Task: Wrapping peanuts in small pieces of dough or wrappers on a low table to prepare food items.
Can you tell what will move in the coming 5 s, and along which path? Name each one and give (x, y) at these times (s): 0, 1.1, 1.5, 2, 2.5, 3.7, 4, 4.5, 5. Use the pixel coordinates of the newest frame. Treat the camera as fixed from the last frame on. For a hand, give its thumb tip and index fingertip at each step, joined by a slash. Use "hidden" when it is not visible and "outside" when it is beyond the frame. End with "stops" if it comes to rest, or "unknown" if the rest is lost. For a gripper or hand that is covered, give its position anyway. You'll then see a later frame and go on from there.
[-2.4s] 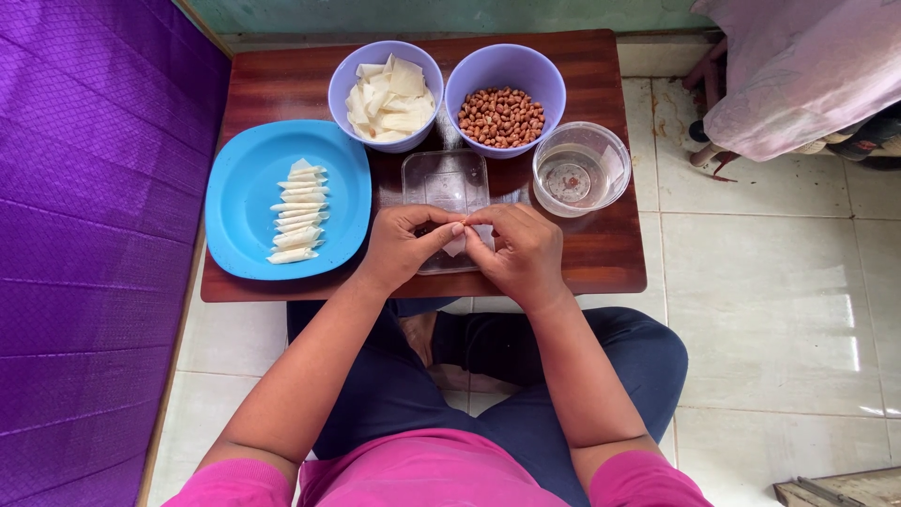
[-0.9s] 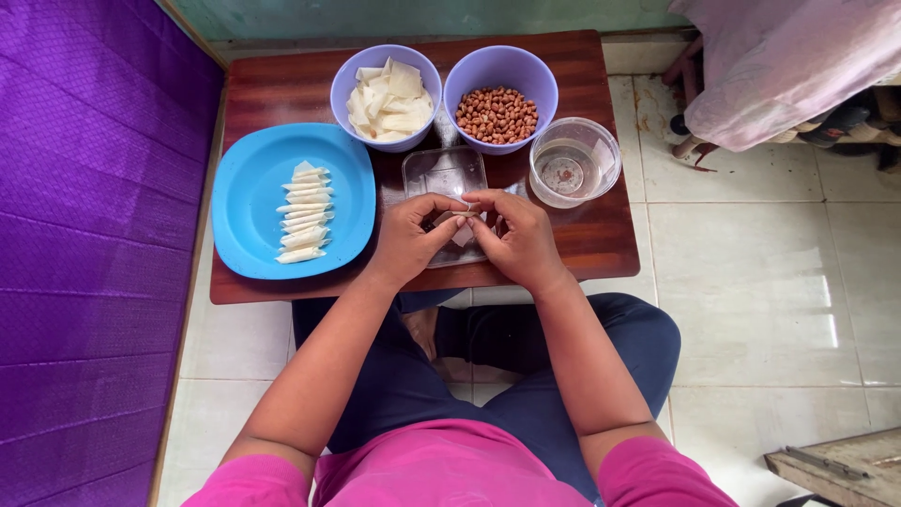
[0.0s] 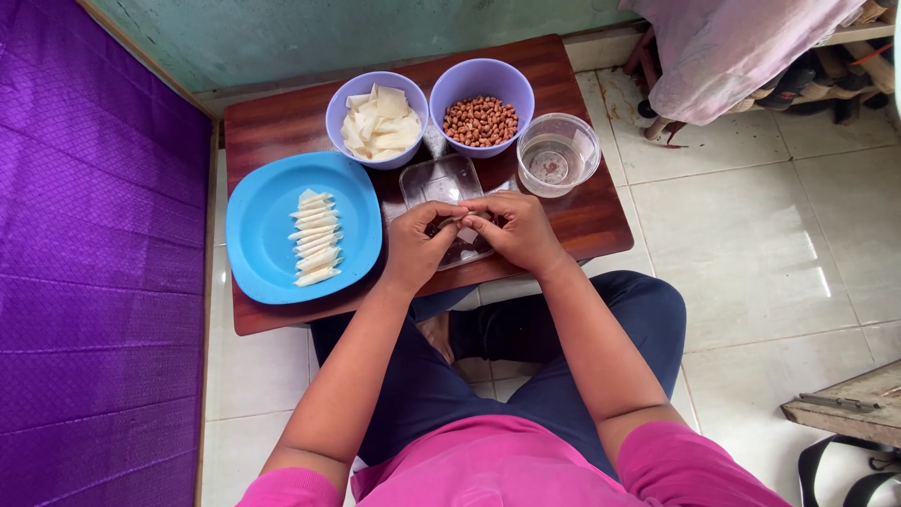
left hand: (461, 226)/(467, 215) (467, 224)/(461, 209) (467, 224)/(461, 211) (466, 226)/(459, 217) (463, 226)/(454, 223) stops

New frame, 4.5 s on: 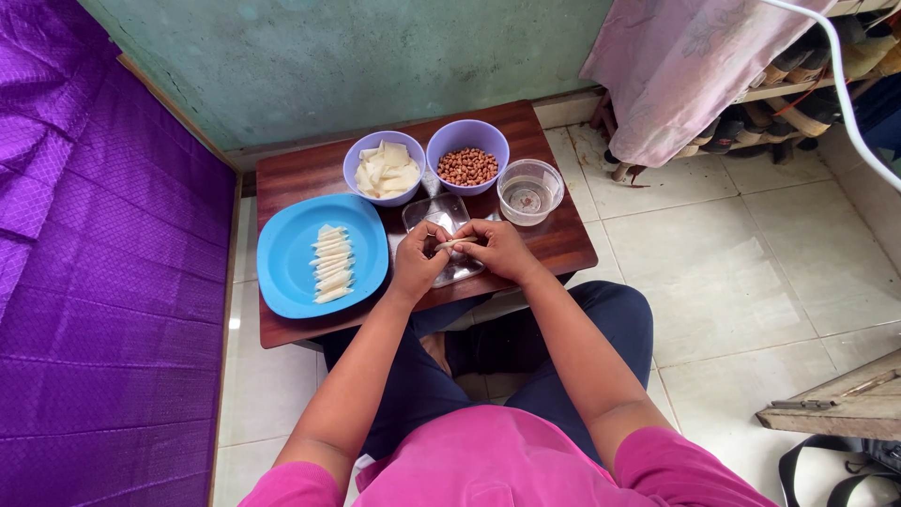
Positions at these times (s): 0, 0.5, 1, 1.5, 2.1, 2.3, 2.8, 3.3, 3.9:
small white dough wrapper roll: (453, 244) (455, 245) (449, 244) (449, 244) (456, 241) (453, 241) (442, 231) (443, 227) (450, 229)
left hand: (450, 252)/(442, 246) (453, 249)/(442, 243) (454, 250)/(443, 243) (454, 252)/(447, 241) (460, 247)/(450, 235) (460, 247)/(453, 235) (451, 239)/(439, 226) (445, 235)/(430, 216) (455, 238)/(448, 222)
right hand: (455, 249)/(453, 242) (457, 254)/(455, 245) (459, 249)/(454, 244) (458, 252)/(456, 243) (462, 249)/(457, 240) (461, 248)/(456, 241) (458, 248)/(452, 230) (458, 247)/(452, 213) (458, 244)/(472, 242)

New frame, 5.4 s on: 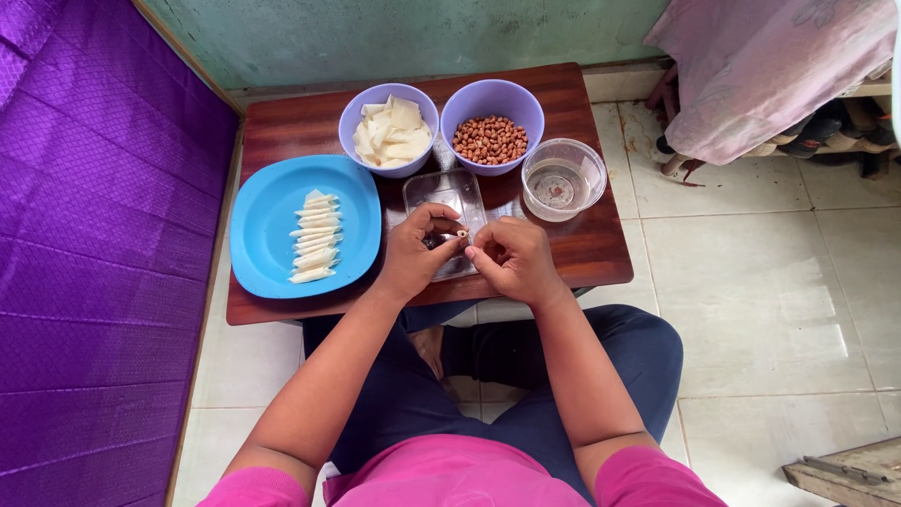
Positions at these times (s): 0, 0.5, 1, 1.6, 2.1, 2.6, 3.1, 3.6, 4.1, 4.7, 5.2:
right hand: (467, 248)/(475, 253) (465, 249)/(466, 246) (467, 248)/(461, 241) (464, 248)/(458, 236) (462, 247)/(458, 244) (464, 251)/(459, 245) (462, 251)/(461, 247) (462, 245)/(463, 219) (464, 239)/(464, 223) (467, 236)/(465, 230) (466, 240)/(465, 211)

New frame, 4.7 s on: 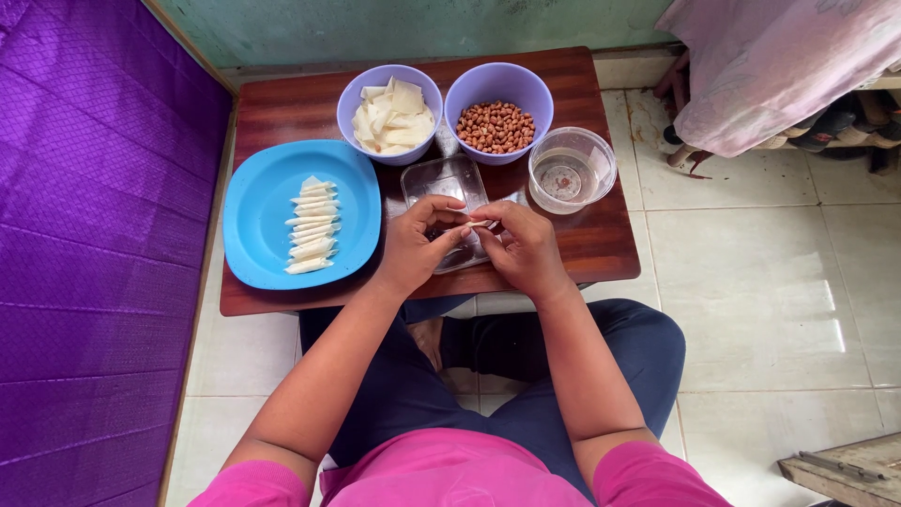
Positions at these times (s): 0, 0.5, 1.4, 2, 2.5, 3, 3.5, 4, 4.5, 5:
small white dough wrapper roll: (474, 224) (470, 226) (464, 231) stops
right hand: (473, 226)/(471, 220) (472, 230)/(472, 200) (469, 236)/(468, 236) (469, 235)/(467, 236) (465, 238)/(467, 235) (475, 224)/(474, 217) (472, 225)/(471, 220) (472, 225)/(471, 219) (472, 225)/(471, 222) (471, 231)/(470, 227)

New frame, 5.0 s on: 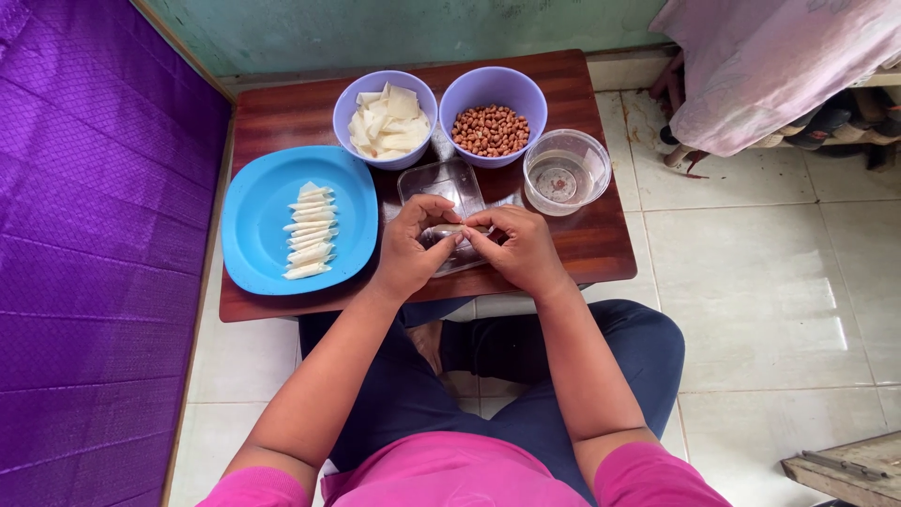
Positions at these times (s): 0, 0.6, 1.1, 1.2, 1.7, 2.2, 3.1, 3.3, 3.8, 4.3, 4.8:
small white dough wrapper roll: (456, 228) (458, 230) (436, 206) (401, 198) (276, 162) (306, 180) (308, 185) stops
left hand: (464, 239)/(452, 207) (462, 234)/(454, 217) (396, 250)/(394, 240) (360, 241)/(352, 227) (271, 195)/(263, 171) (279, 212)/(270, 186) (293, 216)/(296, 192) (292, 204)/(299, 187) (293, 205)/(300, 197) stops
right hand: (467, 234)/(466, 230) (464, 236)/(463, 231) (447, 211)/(443, 209) (415, 203)/(413, 203) (292, 161)/(282, 160) (324, 181)/(312, 179) (320, 178)/(313, 179) (317, 179)/(309, 183) (324, 191)/(315, 197) (324, 186)/(313, 192) (324, 182)/(319, 184)

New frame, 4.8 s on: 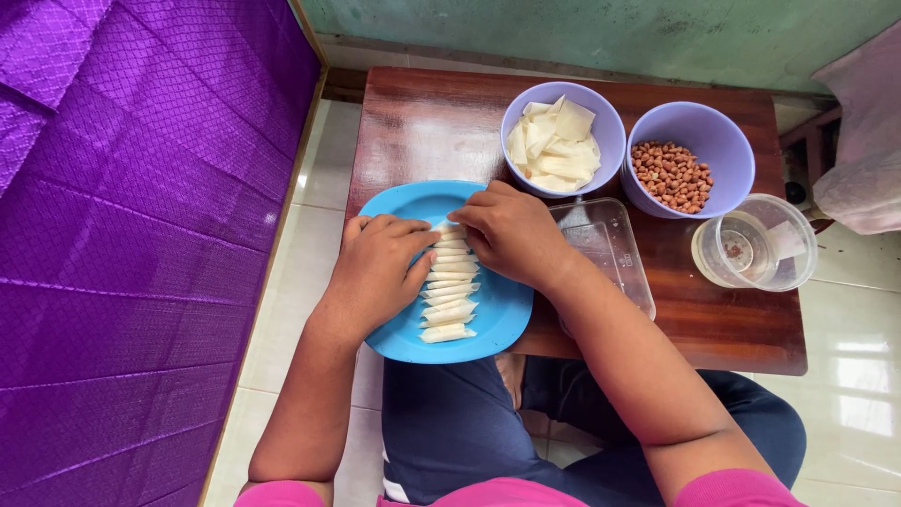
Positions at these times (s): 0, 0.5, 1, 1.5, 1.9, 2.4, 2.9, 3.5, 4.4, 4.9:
small white dough wrapper roll: (445, 227) (444, 228) (446, 228) (447, 227) (447, 227) (446, 236) (480, 237) stops
left hand: (431, 253)/(436, 240) (432, 252)/(437, 242) (433, 254)/(439, 239) (433, 258)/(437, 236) (431, 258)/(440, 229) (440, 290)/(435, 235) (498, 353)/(466, 299) (513, 322)/(485, 274) (570, 294)/(572, 255) (404, 314)/(445, 241)
right hand: (469, 224)/(458, 222) (471, 229)/(462, 225) (470, 228)/(461, 224) (475, 230)/(463, 224) (479, 230)/(463, 220) (465, 239)/(457, 233) (493, 354)/(468, 342) (614, 389)/(628, 348) (619, 366)/(696, 311) (605, 361)/(651, 320)

